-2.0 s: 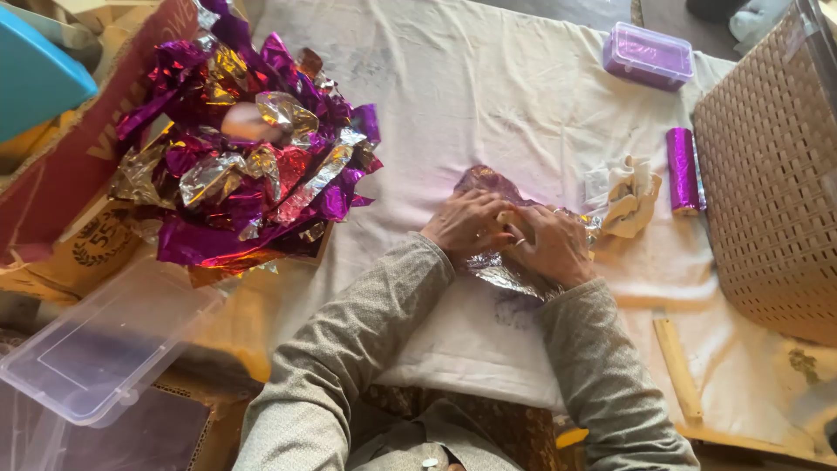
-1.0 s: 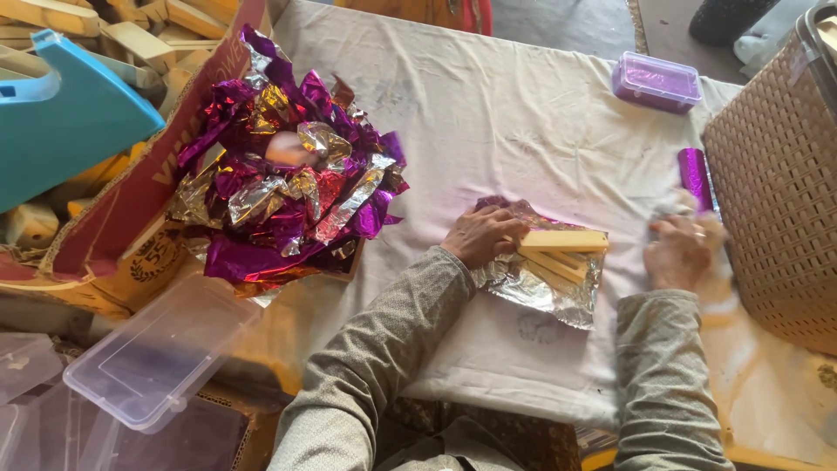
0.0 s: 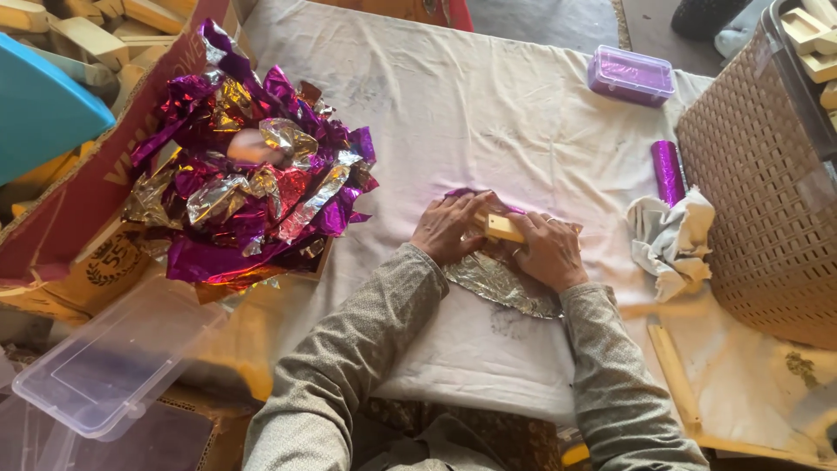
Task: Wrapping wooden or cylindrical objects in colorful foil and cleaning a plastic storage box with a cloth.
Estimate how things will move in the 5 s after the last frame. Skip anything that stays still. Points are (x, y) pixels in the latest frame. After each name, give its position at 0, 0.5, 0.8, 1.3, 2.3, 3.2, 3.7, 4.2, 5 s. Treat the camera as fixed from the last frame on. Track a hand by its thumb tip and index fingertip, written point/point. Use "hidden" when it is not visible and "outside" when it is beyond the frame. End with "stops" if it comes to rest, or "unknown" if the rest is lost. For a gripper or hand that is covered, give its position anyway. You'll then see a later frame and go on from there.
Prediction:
purple and silver foil sheet: (500, 272) (517, 249) (475, 183) (476, 186) (507, 182) (503, 178) (513, 195) (514, 192) (518, 179)
bundle of flat wooden pieces: (510, 230) (554, 212) (564, 209) (530, 203) (517, 228) (498, 224) (495, 230) (496, 231) (498, 223)
left hand: (486, 243)/(491, 193) (508, 258)/(487, 247) (468, 219)/(468, 197) (474, 228)/(497, 219) (489, 241)/(475, 172) (486, 235)/(493, 203) (477, 235)/(488, 207) (479, 241)/(486, 211) (483, 214)/(476, 179)
right hand: (518, 246)/(511, 216) (558, 226)/(561, 200) (560, 213)/(574, 200) (543, 215)/(539, 185) (513, 238)/(513, 209) (503, 229)/(507, 202) (507, 243)/(506, 216) (506, 250)/(512, 217) (505, 238)/(513, 203)

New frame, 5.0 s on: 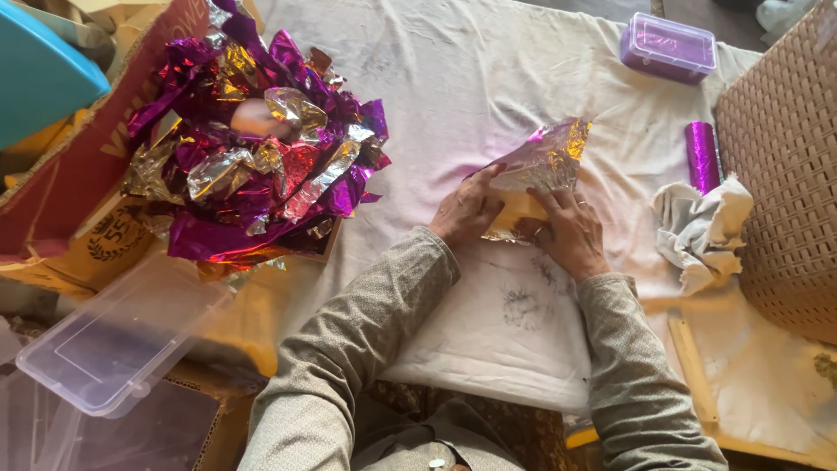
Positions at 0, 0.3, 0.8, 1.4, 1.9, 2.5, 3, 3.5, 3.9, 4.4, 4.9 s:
purple and silver foil sheet: (539, 164) (531, 175) (541, 173) (540, 176) (534, 182) (523, 183) (526, 185) (526, 179) (521, 182) (518, 187) (518, 194)
left hand: (500, 200)/(494, 161) (487, 189)/(493, 166) (498, 209)/(505, 184) (498, 219)/(496, 208) (497, 200)/(493, 194) (490, 188)/(497, 182) (491, 215)/(501, 189) (492, 219)/(500, 184) (489, 212)/(494, 182) (484, 204)/(494, 179) (485, 190)/(481, 186)
right hand: (523, 225)/(533, 189) (535, 228)/(530, 188) (531, 224)/(524, 192) (535, 218)/(535, 196) (546, 219)/(535, 196) (554, 200)/(549, 197) (569, 201)/(565, 190) (537, 212)/(539, 195) (545, 204)/(547, 194) (542, 214)/(541, 195) (551, 199)/(546, 200)

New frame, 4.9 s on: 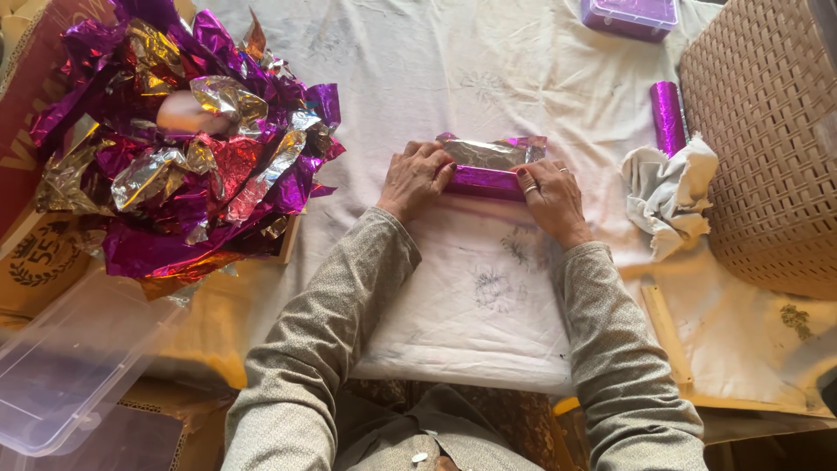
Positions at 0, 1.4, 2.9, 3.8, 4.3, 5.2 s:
purple and silver foil sheet: (487, 170) (482, 176) (486, 180) (490, 180) (484, 175) (563, 122)
left hand: (452, 168)/(448, 165) (451, 185)/(459, 165) (453, 167)/(458, 157) (453, 167)/(457, 159) (446, 176)/(456, 160) (444, 178)/(447, 148)
right hand: (520, 173)/(516, 173) (513, 190)/(510, 170) (522, 173)/(519, 174) (523, 174)/(520, 164) (514, 189)/(517, 165) (575, 154)/(601, 138)

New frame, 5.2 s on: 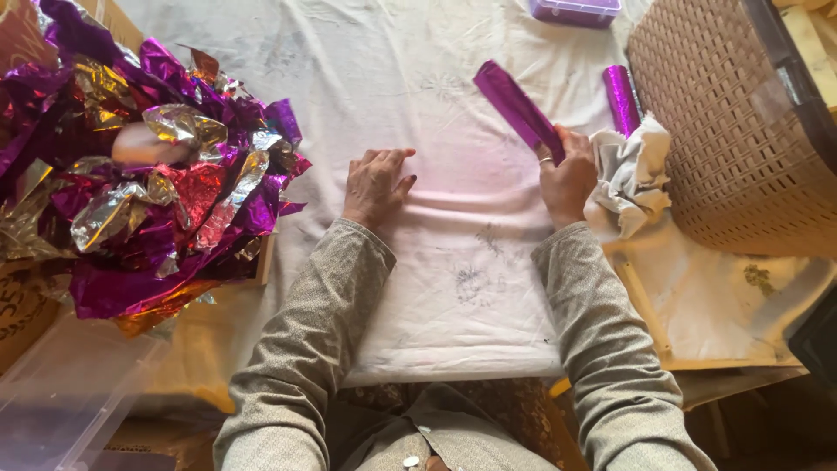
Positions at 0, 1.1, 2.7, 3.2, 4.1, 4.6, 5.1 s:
purple and silver foil sheet: (521, 113) (614, 126) (606, 125) stops
crumpled white rag: (632, 174) (632, 174) (632, 174) (632, 174) (632, 174) (658, 171) (555, 161)
left hand: (413, 179)/(412, 150) (415, 182)/(419, 168) (418, 178)/(419, 168) (419, 179)/(421, 170) (434, 199)/(428, 162) (434, 187)/(423, 158) (431, 183)/(420, 161)
right hand: (537, 142)/(559, 125) (602, 155)/(629, 146) unknown

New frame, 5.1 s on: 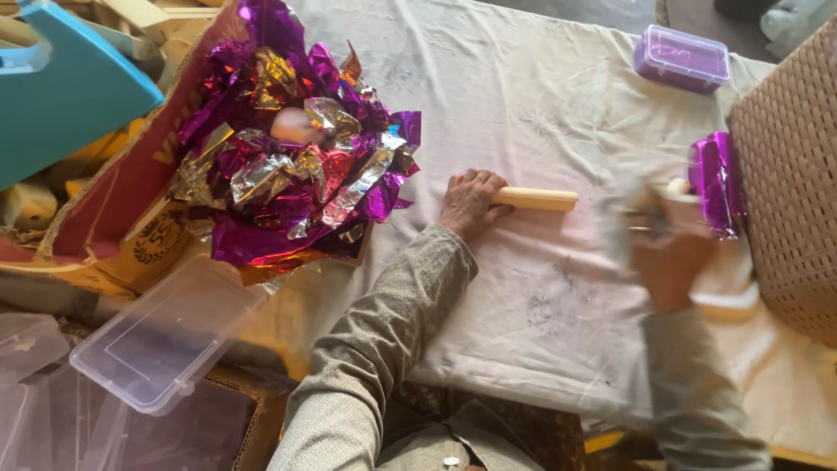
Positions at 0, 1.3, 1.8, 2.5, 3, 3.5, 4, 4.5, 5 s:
crumpled white rag: (647, 212) (509, 168) (509, 160) (566, 165) (539, 177) (562, 185) (517, 197) (572, 190) (542, 185)
long grooved wooden piece: (526, 199) (508, 202) (556, 194) (521, 196) (515, 196) (525, 194) (571, 198) (534, 205) (520, 205)
left hand: (510, 210)/(504, 187) (509, 218)/(501, 181) (496, 210)/(488, 200) (505, 209)/(507, 183) (504, 210)/(506, 180) (507, 195)/(500, 185) (512, 217)/(502, 191) (518, 220)/(502, 197) (514, 224)/(505, 191)
right hand: (640, 210)/(652, 204) (528, 193)/(539, 190) (499, 210)/(504, 183) (556, 187)/(555, 170) (535, 183)/(541, 179) (569, 174)/(580, 172) (524, 194)/(531, 184) (582, 174)/(594, 183) (541, 180)/(556, 181)

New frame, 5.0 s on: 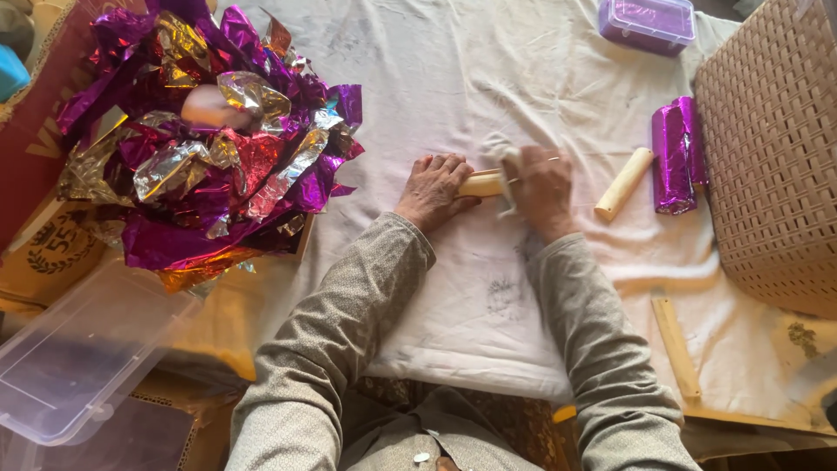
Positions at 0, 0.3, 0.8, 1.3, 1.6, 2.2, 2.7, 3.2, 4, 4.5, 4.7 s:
crumpled white rag: (505, 165) (549, 159) (531, 161) (479, 170) (542, 157) (513, 156) (477, 159) (551, 155) (553, 149) (526, 150) (579, 131)
long grooved wooden piece: (485, 184) (499, 183) (495, 184) (468, 185) (500, 175) (491, 184) (535, 178) (501, 177) (500, 184) (494, 177) (498, 174)
left hand: (480, 205)/(469, 170) (480, 202)/(469, 174) (483, 204)/(470, 175) (478, 198)/(467, 164) (480, 198)/(474, 160) (479, 204)/(471, 178) (471, 195)/(473, 168) (478, 197)/(471, 167) (477, 197)/(465, 176) (470, 189)/(469, 164) (467, 182)/(469, 160)
right hand: (505, 158)/(520, 158) (554, 145)/(569, 149) (531, 152)/(544, 153) (480, 177)/(487, 159) (551, 148)/(561, 155) (515, 159)/(528, 160) (489, 175)/(502, 157) (554, 147)/(569, 153) (549, 146)/(570, 151) (538, 155)/(552, 156) (561, 152)/(582, 131)

